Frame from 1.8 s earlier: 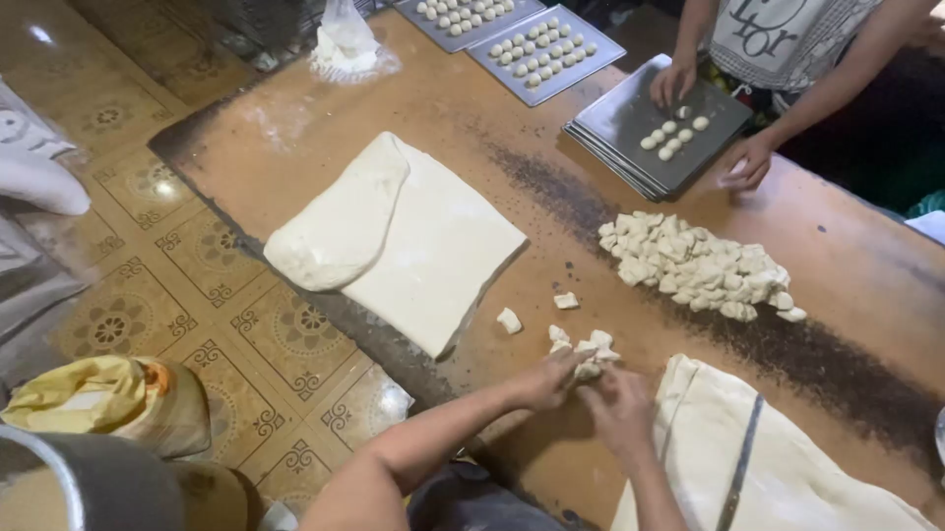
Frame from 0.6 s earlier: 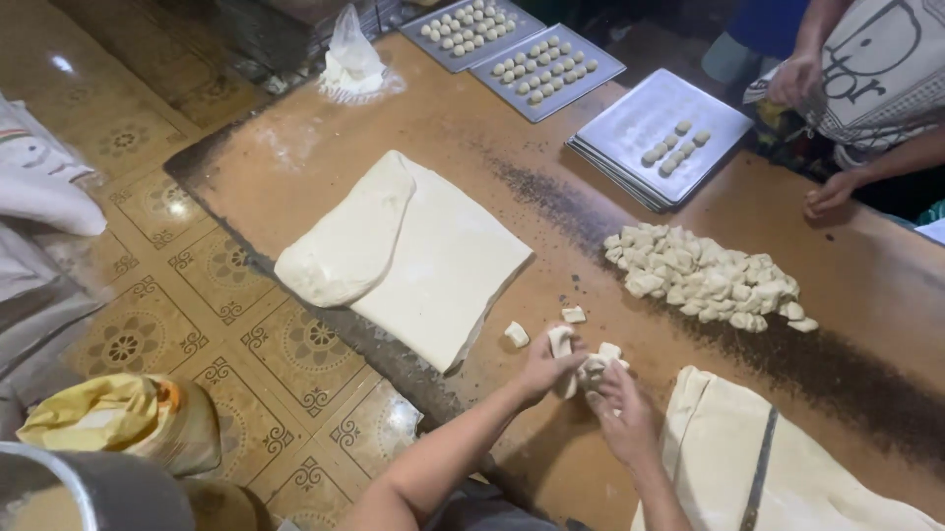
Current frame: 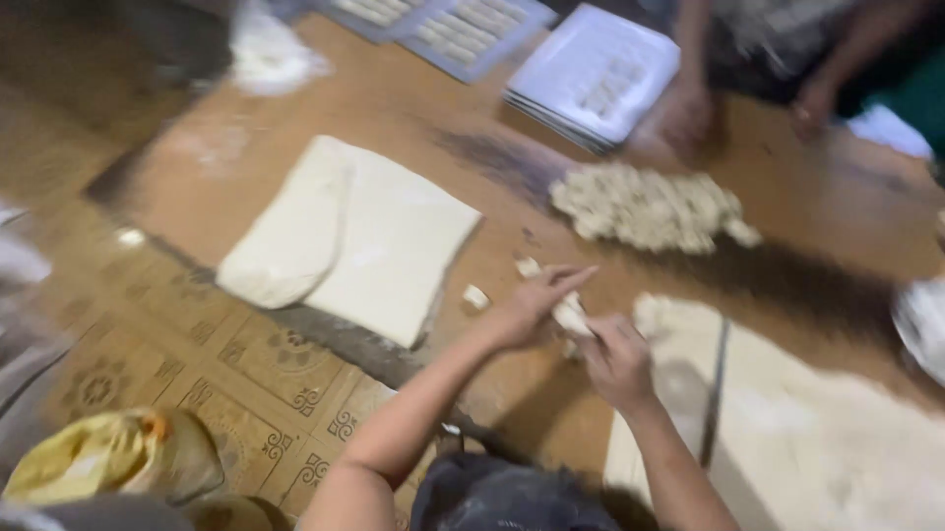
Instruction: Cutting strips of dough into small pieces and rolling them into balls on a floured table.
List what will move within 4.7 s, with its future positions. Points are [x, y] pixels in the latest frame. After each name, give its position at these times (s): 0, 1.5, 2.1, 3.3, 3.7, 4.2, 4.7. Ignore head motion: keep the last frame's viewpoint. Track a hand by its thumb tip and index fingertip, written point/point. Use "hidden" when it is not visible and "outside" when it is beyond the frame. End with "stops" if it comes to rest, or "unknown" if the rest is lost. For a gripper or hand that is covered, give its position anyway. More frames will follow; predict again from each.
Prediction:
short dough strip: [571, 319] [571, 356] [559, 336] hidden hidden hidden hidden
long dough strip: [626, 420] [626, 420] [626, 420] [626, 420] [615, 400] [687, 394] [500, 354]
handful of dough pieces: [562, 305] [562, 305] [562, 305] [774, 184] hidden hidden hidden
left hand: [567, 329]/[589, 281] [553, 373]/[578, 335] [543, 354]/[569, 323] [675, 228]/[661, 209] [581, 385]/[585, 374] [634, 415]/[638, 415] [590, 407]/[586, 399]
right hand: [571, 336]/[582, 316] [565, 368]/[570, 358] [547, 335]/[551, 331] [695, 243]/[763, 226] [629, 296]/[642, 296] [735, 380]/[766, 391] [579, 374]/[580, 372]

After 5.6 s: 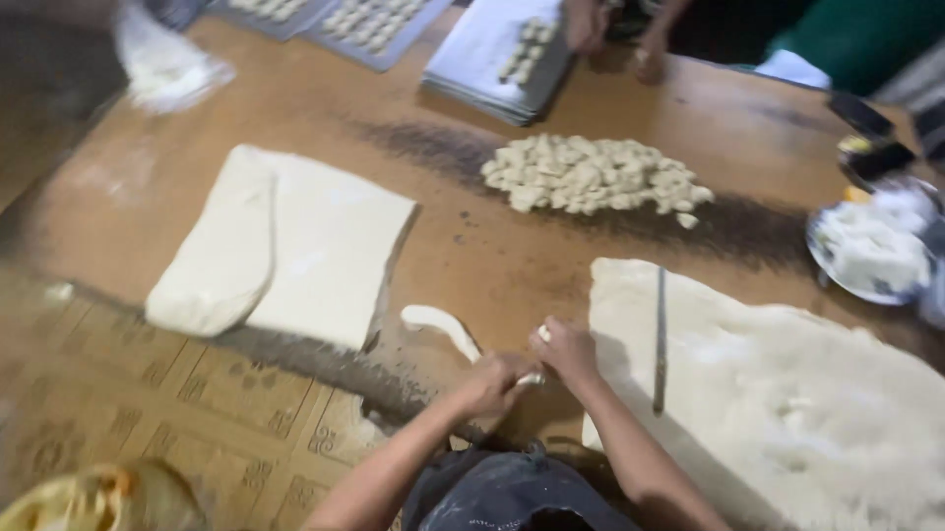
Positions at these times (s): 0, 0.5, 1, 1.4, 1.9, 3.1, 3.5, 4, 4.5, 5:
long dough strip: [465, 344] [456, 324] [456, 326] [454, 319] [457, 323] [449, 318] [441, 318] [446, 317] [467, 330] [491, 322]
left hand: [532, 374]/[525, 377] [516, 353]/[518, 352] [519, 335]/[523, 334] [504, 363]/[521, 315] [517, 369]/[528, 354] [501, 354]/[521, 340] [502, 331]/[504, 337] [490, 334]/[509, 298] [483, 345]/[512, 290] [503, 353]/[511, 328]
right hand: [536, 330]/[553, 333] [514, 323]/[530, 326] [510, 325]/[516, 318] [512, 352]/[534, 320] [547, 327]/[548, 324] [506, 324]/[528, 311] [485, 321]/[501, 309] [490, 326]/[495, 314] [492, 338]/[501, 308] [504, 335]/[524, 304]

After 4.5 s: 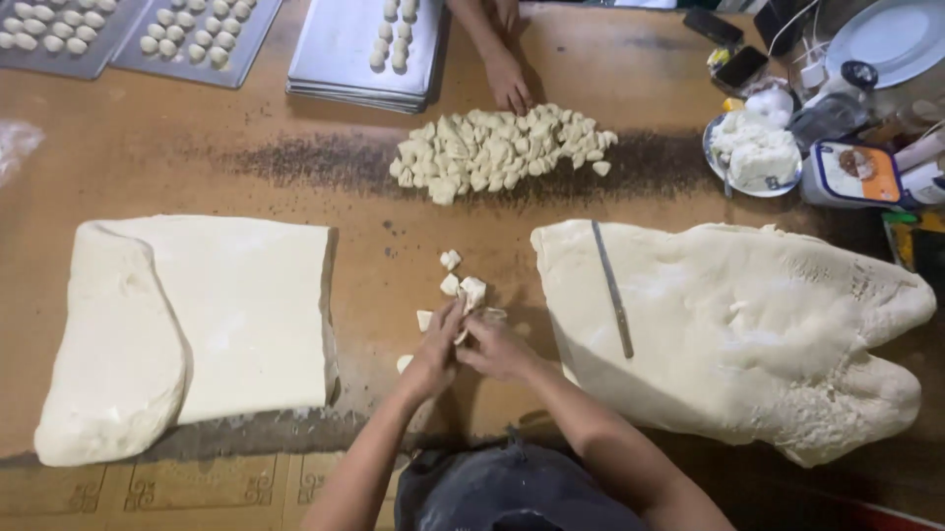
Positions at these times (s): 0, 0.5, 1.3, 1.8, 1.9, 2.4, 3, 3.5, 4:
long dough strip: [428, 351] [449, 333] [465, 324] [454, 323] [475, 337] [458, 327] [465, 323] [513, 384] hidden
handful of dough pieces: [458, 288] [458, 288] [458, 288] [458, 288] [458, 288] [458, 288] [458, 288] [458, 288] [466, 228]
left hand: [448, 359]/[460, 295] [471, 361]/[471, 333] [461, 346]/[471, 297] [467, 353]/[475, 319] [461, 352]/[472, 301] [478, 362]/[476, 327] [484, 351]/[487, 316] [510, 381]/[510, 383] [471, 258]/[444, 219]
right hand: [455, 351]/[455, 318] [466, 342]/[475, 304] [464, 339]/[469, 333] [471, 344]/[473, 314] [465, 346]/[466, 336] [480, 347]/[488, 312] [486, 343]/[490, 305] [480, 337]/[498, 323] [484, 267]/[504, 224]

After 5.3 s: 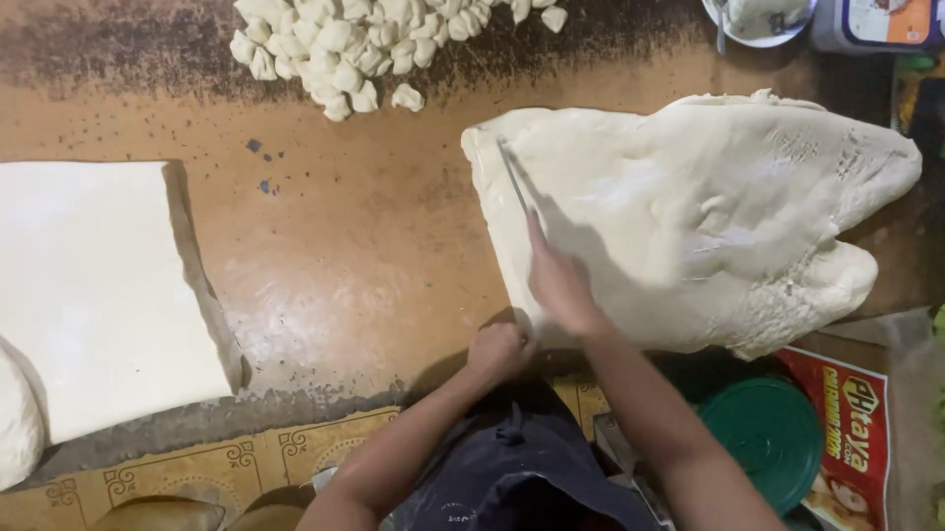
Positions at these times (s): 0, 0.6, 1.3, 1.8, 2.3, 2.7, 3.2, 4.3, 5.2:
long thin knife: [526, 199] [576, 396] [528, 201] [603, 368] [546, 194] [613, 455] [626, 247] stops
long dough strip: hidden [517, 267] [511, 279] [511, 279] [511, 279] [511, 279] [448, 314] [388, 365] [342, 351]
left hand: [536, 347]/[526, 351] [526, 357]/[521, 351] [443, 358]/[446, 352] [480, 378]/[482, 372] [477, 365]/[478, 357] [534, 385]/[538, 345] [470, 303]/[486, 293] [467, 370]/[432, 319] [402, 267]/[385, 240]
right hand: [538, 262]/[531, 212] [592, 433]/[573, 381] [536, 231]/[527, 184] [619, 418]/[608, 375] [559, 242]/[548, 193] [637, 483]/[621, 439] [480, 276]/[465, 263] [500, 364]/[527, 356] [387, 283]/[380, 260]

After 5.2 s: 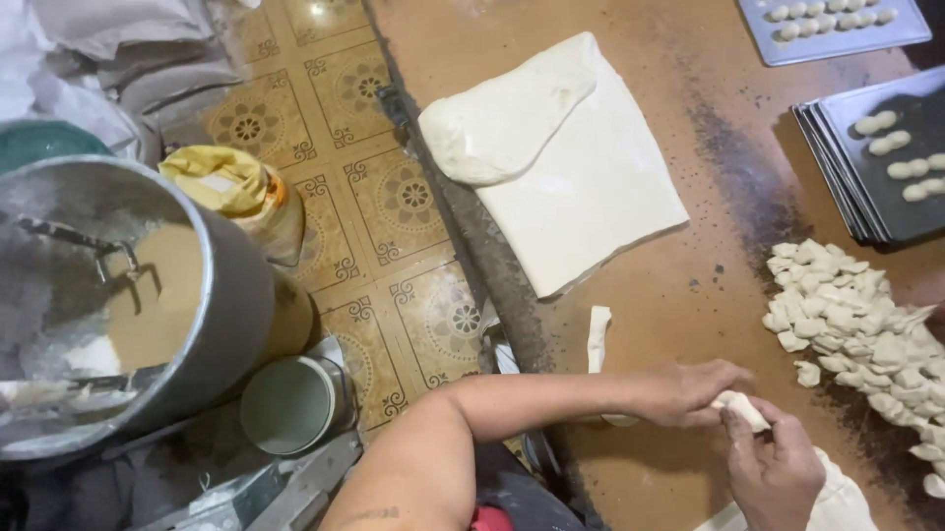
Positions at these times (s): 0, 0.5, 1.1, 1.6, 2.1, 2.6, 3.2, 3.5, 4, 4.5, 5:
long dough strip: [602, 369] [612, 383] [623, 381] [604, 367] [611, 366] [602, 363] [612, 349] [599, 370] [615, 349] [607, 325] [622, 317]
left hand: [727, 414]/[751, 396] [681, 454]/[698, 446] [678, 448]/[713, 440] [698, 447]/[746, 420] [672, 442]/[732, 426] [682, 449]/[696, 446] [698, 439]/[720, 436] [713, 443]/[699, 447] [700, 433]/[746, 417] [673, 396]/[741, 382] [652, 386]/[702, 378]
right hand: [736, 410]/[755, 401] [710, 443]/[722, 438] [705, 447]/[714, 440] [681, 425]/[701, 416] [685, 438]/[714, 428] [690, 439]/[729, 434] [697, 434]/[726, 418] [704, 426]/[710, 430] [692, 423]/[703, 420] [682, 390]/[703, 372] [665, 382]/[711, 380]

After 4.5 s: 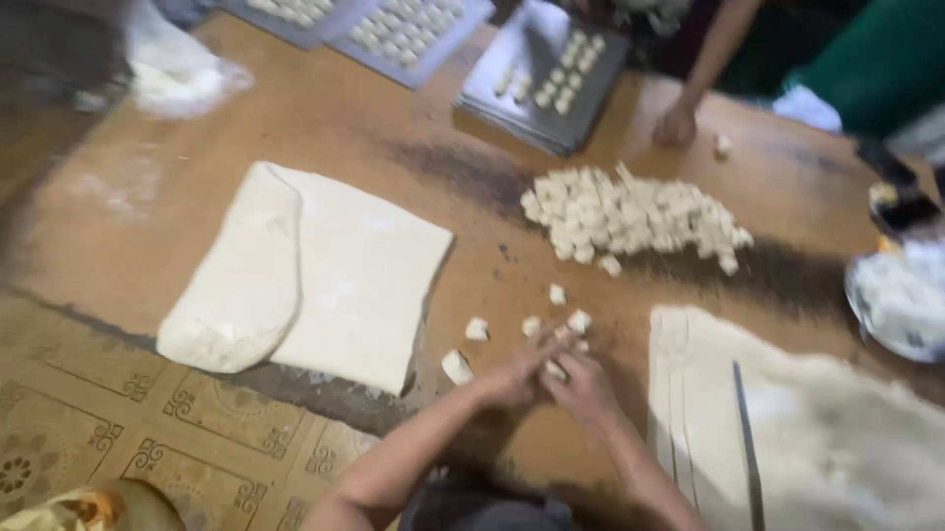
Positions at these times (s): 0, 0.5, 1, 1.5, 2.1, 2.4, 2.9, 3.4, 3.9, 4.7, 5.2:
long dough strip: [461, 372] [465, 357] [554, 392] [558, 403] [571, 422] [571, 377] [559, 376] [583, 383] [602, 442] [561, 367] [594, 427]
left hand: [546, 377]/[571, 328] [527, 385]/[549, 348] [566, 406]/[579, 393] [562, 404]/[560, 408] [578, 414]/[579, 416] [575, 391]/[591, 356] [551, 378]/[576, 342] [576, 406]/[586, 385] [602, 439]/[600, 440] [554, 385]/[581, 342] [603, 437]/[592, 433]
right hand: [544, 371]/[545, 344] [532, 372]/[558, 340] [568, 373]/[591, 347] [584, 372]/[593, 369] [586, 372]/[598, 365] [552, 383]/[564, 385] [552, 381]/[564, 357] [564, 385]/[581, 376] [595, 387]/[613, 392] [555, 379]/[573, 354] [574, 380]/[588, 366]

